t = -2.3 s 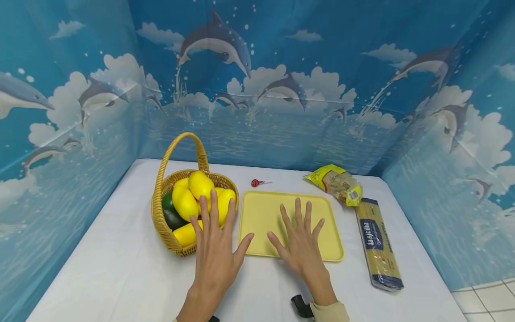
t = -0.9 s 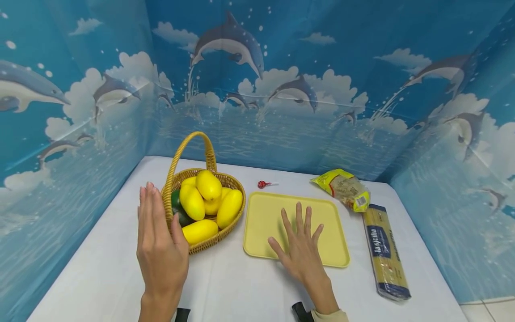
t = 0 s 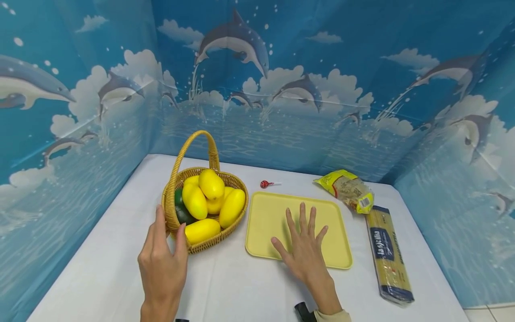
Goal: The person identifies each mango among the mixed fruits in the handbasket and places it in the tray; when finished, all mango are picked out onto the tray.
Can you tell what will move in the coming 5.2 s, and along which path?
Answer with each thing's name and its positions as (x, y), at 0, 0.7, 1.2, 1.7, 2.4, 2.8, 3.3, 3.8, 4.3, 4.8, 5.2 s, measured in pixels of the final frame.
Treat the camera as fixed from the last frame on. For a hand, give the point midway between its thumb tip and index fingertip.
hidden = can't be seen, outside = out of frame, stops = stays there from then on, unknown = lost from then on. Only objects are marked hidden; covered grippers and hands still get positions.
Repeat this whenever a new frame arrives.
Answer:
yellow mango: (212, 184) (212, 184) (212, 184) (212, 184) (212, 184) (210, 184) (211, 183) (212, 182) (216, 180) (230, 181) (246, 187)
left hand: (182, 217) (185, 226) (190, 232) stops
right hand: (288, 224) (282, 218) (272, 199) (242, 184) (221, 176) (218, 178) (218, 178) (221, 177) (225, 176) (239, 178) (256, 186)

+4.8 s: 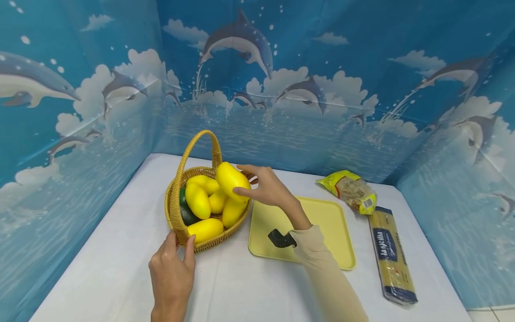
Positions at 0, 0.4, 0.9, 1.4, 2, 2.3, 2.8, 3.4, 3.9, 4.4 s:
yellow mango: (233, 182) (250, 187) (273, 192) (284, 196) (283, 202) (279, 203) (277, 203) stops
right hand: (243, 178) (260, 186) (283, 193) (294, 197) (293, 201) (290, 202) (288, 202) (287, 200) stops

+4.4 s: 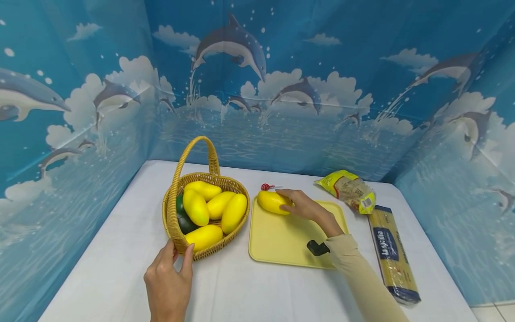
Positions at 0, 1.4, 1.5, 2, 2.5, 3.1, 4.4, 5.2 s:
right hand: (285, 199) (284, 197) (285, 195) (287, 183) (272, 174) (229, 172) (201, 191) (199, 199)

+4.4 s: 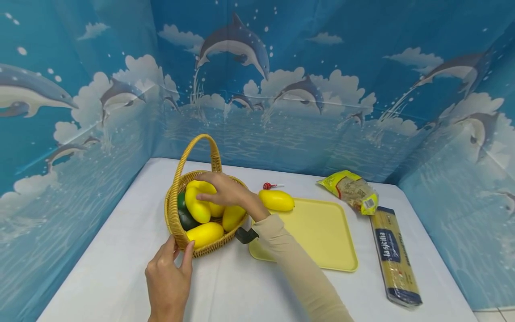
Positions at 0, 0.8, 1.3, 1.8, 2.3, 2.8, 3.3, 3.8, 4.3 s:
yellow mango: (197, 205) (197, 205) (197, 204) (197, 204) (197, 203) (203, 195) (212, 188) (226, 185) (247, 183)
right hand: (203, 188) (201, 196) (200, 203) (199, 203) (199, 202) (204, 193) (215, 188) (229, 186) (252, 187)

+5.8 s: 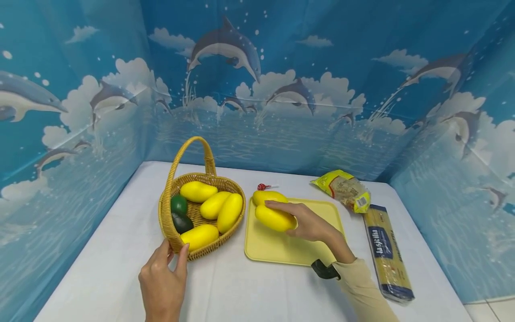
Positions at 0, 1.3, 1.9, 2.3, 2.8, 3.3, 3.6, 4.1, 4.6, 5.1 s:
right hand: (284, 219) (277, 222) (276, 223) (276, 223) (278, 221) (279, 219) (280, 218) (280, 219) (277, 214) (269, 205)

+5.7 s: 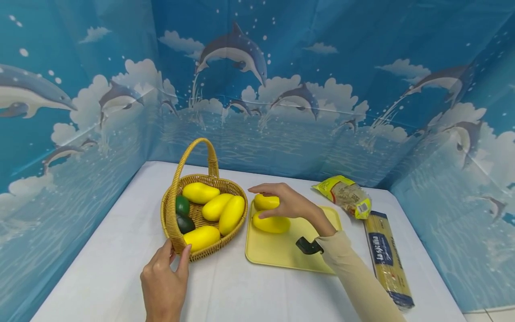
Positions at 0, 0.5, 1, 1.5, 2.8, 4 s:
yellow mango: (232, 215) (232, 215) (232, 215) (232, 215) (232, 214) (249, 210)
right hand: (261, 204) (256, 204) (247, 201) (240, 203) (239, 205) (263, 202)

